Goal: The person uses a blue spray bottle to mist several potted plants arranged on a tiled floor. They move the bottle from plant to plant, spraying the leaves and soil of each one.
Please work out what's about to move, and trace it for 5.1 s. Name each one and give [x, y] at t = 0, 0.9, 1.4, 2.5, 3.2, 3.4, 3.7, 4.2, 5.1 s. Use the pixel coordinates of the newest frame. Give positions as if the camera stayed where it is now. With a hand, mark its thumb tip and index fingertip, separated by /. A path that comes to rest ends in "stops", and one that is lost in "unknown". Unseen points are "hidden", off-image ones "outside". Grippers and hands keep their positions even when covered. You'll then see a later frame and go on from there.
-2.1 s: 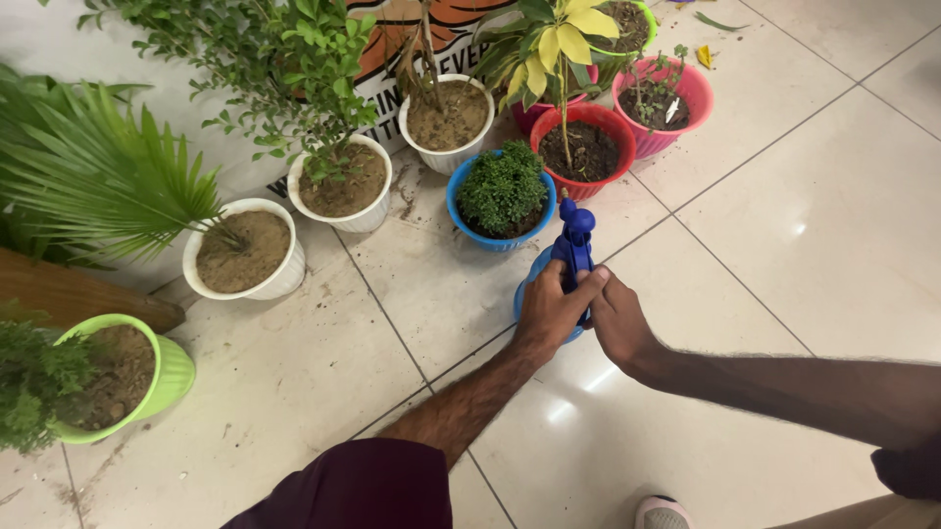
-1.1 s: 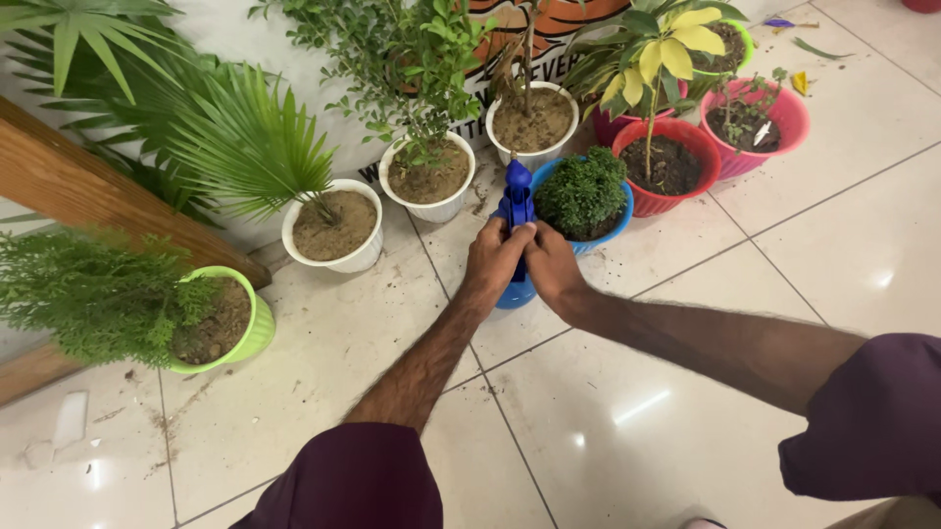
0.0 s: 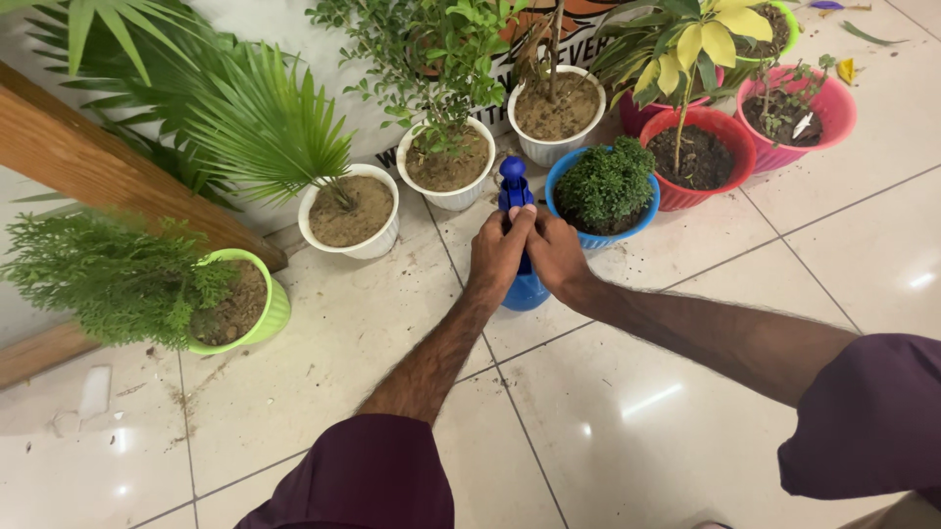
blue spray bottle: [519, 247] [490, 264] [477, 266] [456, 276] [443, 295] [438, 293] [450, 324] [493, 273] [532, 265]
left hand: [528, 210]/[522, 223] [491, 224]/[481, 235] [472, 228]/[466, 235] [436, 240]/[441, 249] [418, 234]/[392, 220] [420, 231]/[397, 218] [405, 190]/[386, 174] [486, 253]/[473, 219] [552, 169]/[538, 136]
right hand: [519, 214]/[523, 230] [484, 234]/[478, 244] [468, 241]/[462, 236] [446, 253]/[442, 254] [430, 271]/[438, 287] [429, 261]/[438, 266] [438, 270]/[461, 286] [488, 246]/[501, 235] [511, 227]/[522, 203]

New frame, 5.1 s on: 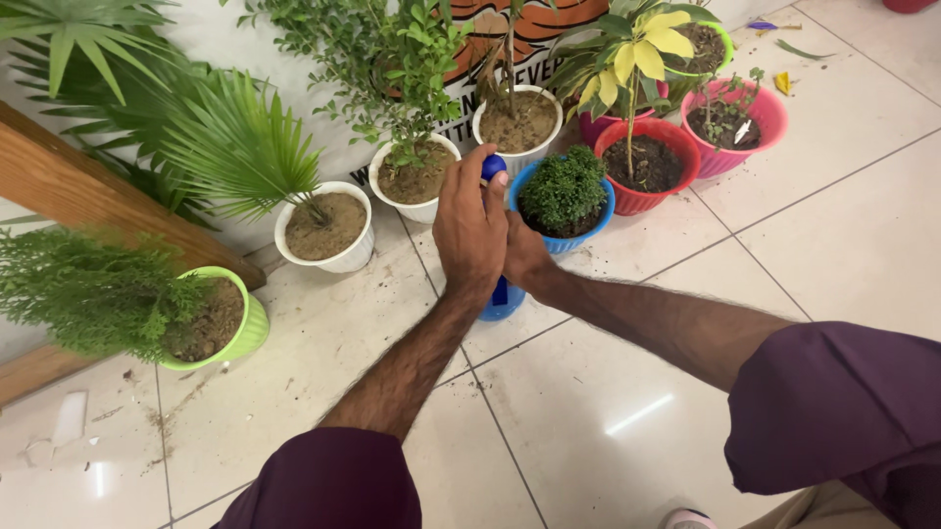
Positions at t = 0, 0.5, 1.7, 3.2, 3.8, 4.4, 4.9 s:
blue spray bottle: [497, 267] [520, 271] [537, 272] [526, 299] stops
left hand: [503, 176]/[489, 148] [523, 236]/[521, 207] [548, 231]/[554, 176] [524, 270]/[534, 235] [527, 279]/[536, 236] [516, 277]/[528, 237] [519, 277]/[526, 237]
right hand: [478, 235]/[488, 213] [509, 241]/[517, 222] [543, 230]/[551, 215] [520, 267]/[531, 266] [518, 273]/[525, 255] stops

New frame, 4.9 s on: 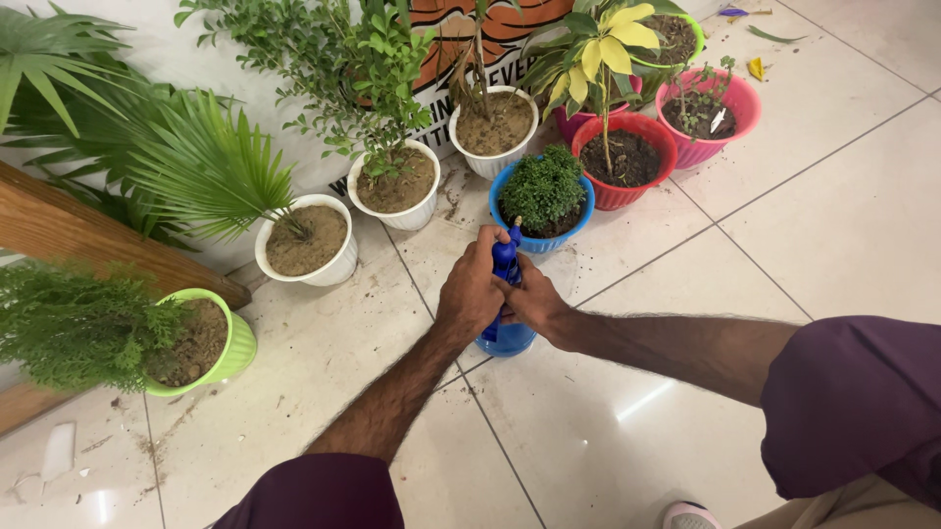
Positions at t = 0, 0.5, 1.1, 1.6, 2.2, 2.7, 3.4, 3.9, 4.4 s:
blue spray bottle: [506, 300] [504, 299] [491, 290] [474, 265] [478, 248] [484, 258] [495, 255] [519, 290] [555, 323]
left hand: [498, 278]/[502, 237] [498, 281]/[499, 236] [475, 252]/[487, 213] [464, 207]/[454, 171] [477, 193]/[460, 188] [486, 201]/[478, 192] [489, 200]/[481, 188] [515, 249]/[497, 233] [560, 269]/[550, 255]
right hand: [492, 276]/[505, 253] [491, 279]/[505, 251] [478, 244]/[482, 241] [461, 205]/[465, 208] [459, 192]/[472, 188] [470, 192]/[480, 197] [470, 196]/[483, 193] [501, 247]/[511, 230] [544, 263]/[555, 255]

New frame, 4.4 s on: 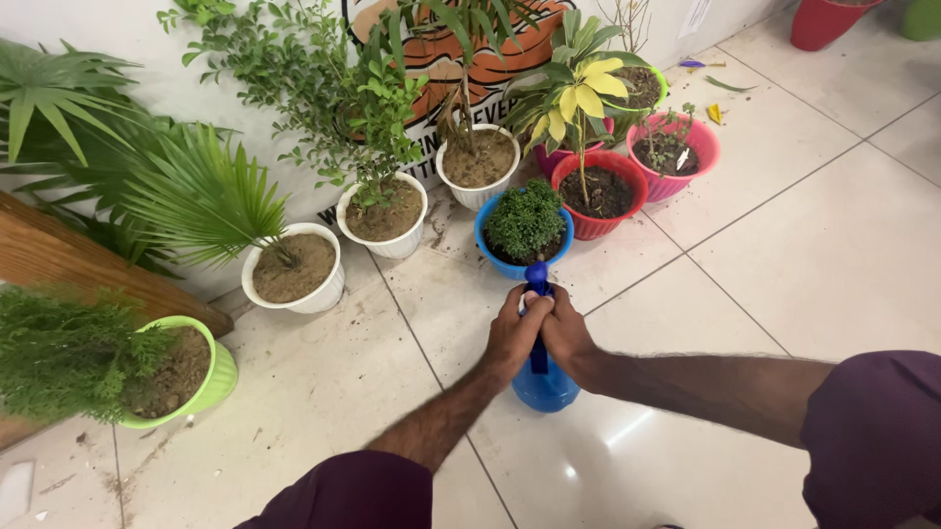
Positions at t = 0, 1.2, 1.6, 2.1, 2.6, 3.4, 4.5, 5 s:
blue spray bottle: [543, 353] [579, 298] [587, 287] [585, 282] [586, 281] [579, 294] [537, 348] [494, 305]
left hand: [547, 300]/[537, 286] [596, 249]/[592, 238] [605, 229]/[605, 225] [608, 231]/[604, 219] [607, 232]/[599, 216] [595, 237]/[589, 232] [532, 300]/[516, 292] [494, 261]/[482, 245]
right hand: [531, 294]/[542, 287] [585, 249]/[591, 239] [595, 229]/[603, 231] [595, 228]/[602, 220] [592, 230]/[600, 222] [582, 233]/[586, 236] [528, 306]/[528, 285] [485, 266]/[493, 242]

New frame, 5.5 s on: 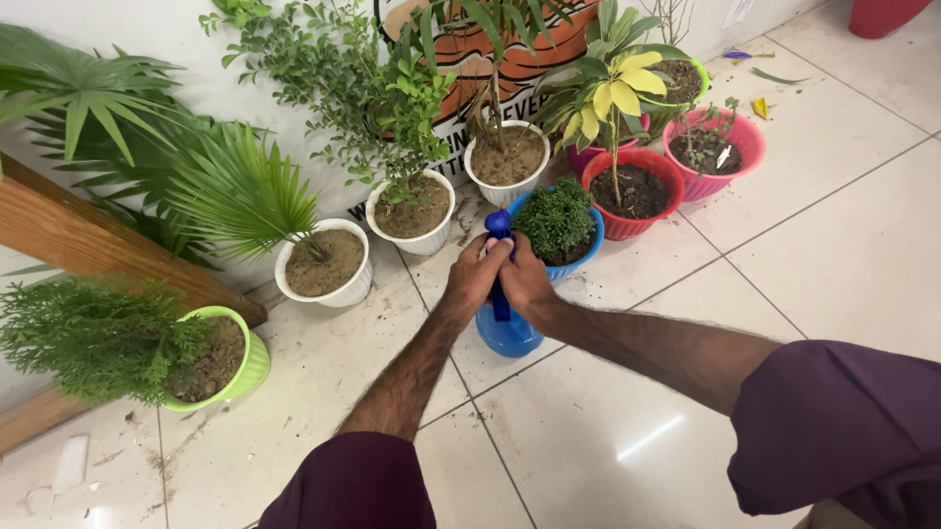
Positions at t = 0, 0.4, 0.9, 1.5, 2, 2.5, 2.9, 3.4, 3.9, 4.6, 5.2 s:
blue spray bottle: [506, 297] [494, 284] [479, 294] [457, 301] [447, 303] [432, 305] [415, 323] [394, 338] [347, 380] [303, 386] [296, 392]
left hand: [507, 244]/[500, 237] [496, 236]/[487, 222] [471, 234]/[464, 237] [445, 241]/[428, 258] [433, 241]/[418, 259] [403, 251]/[389, 274] [375, 265]/[361, 295] [347, 281]/[341, 310] [294, 332]/[292, 356] [273, 350]/[274, 365] [257, 356]/[265, 373]
right hand: [500, 247]/[509, 237] [493, 244]/[495, 219] [459, 240]/[465, 234] [433, 244]/[450, 239] [422, 246]/[439, 238] [397, 258]/[412, 249] [372, 275]/[387, 266] [348, 295]/[364, 280] [306, 339]/[312, 329] [285, 345]/[285, 331] [273, 356]/[275, 343]

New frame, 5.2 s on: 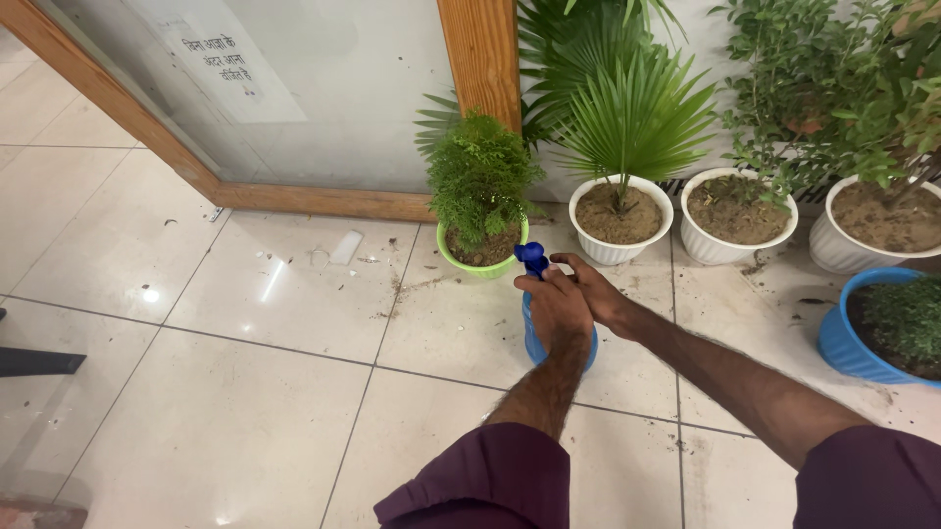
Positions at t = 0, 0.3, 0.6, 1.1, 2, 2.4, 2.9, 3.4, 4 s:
blue spray bottle: [553, 313] [551, 312] [553, 308] [624, 309] [730, 328] [769, 349] [790, 346] [792, 347] [818, 352]
left hand: [552, 265]/[540, 281] [550, 266]/[539, 280] [552, 262]/[541, 278] [629, 241]/[597, 251] [755, 258]/[714, 267] [795, 286]/[755, 283] [811, 292]/[791, 260] [859, 298]/[833, 266] [899, 278]/[859, 246]
right hand: [556, 272]/[551, 260] [552, 271]/[547, 261] [554, 267]/[547, 257] [626, 254]/[623, 242] [757, 263]/[757, 260] [797, 296]/[807, 279] [803, 301]/[814, 284] [831, 302]/[821, 282] [834, 306]/[832, 286]

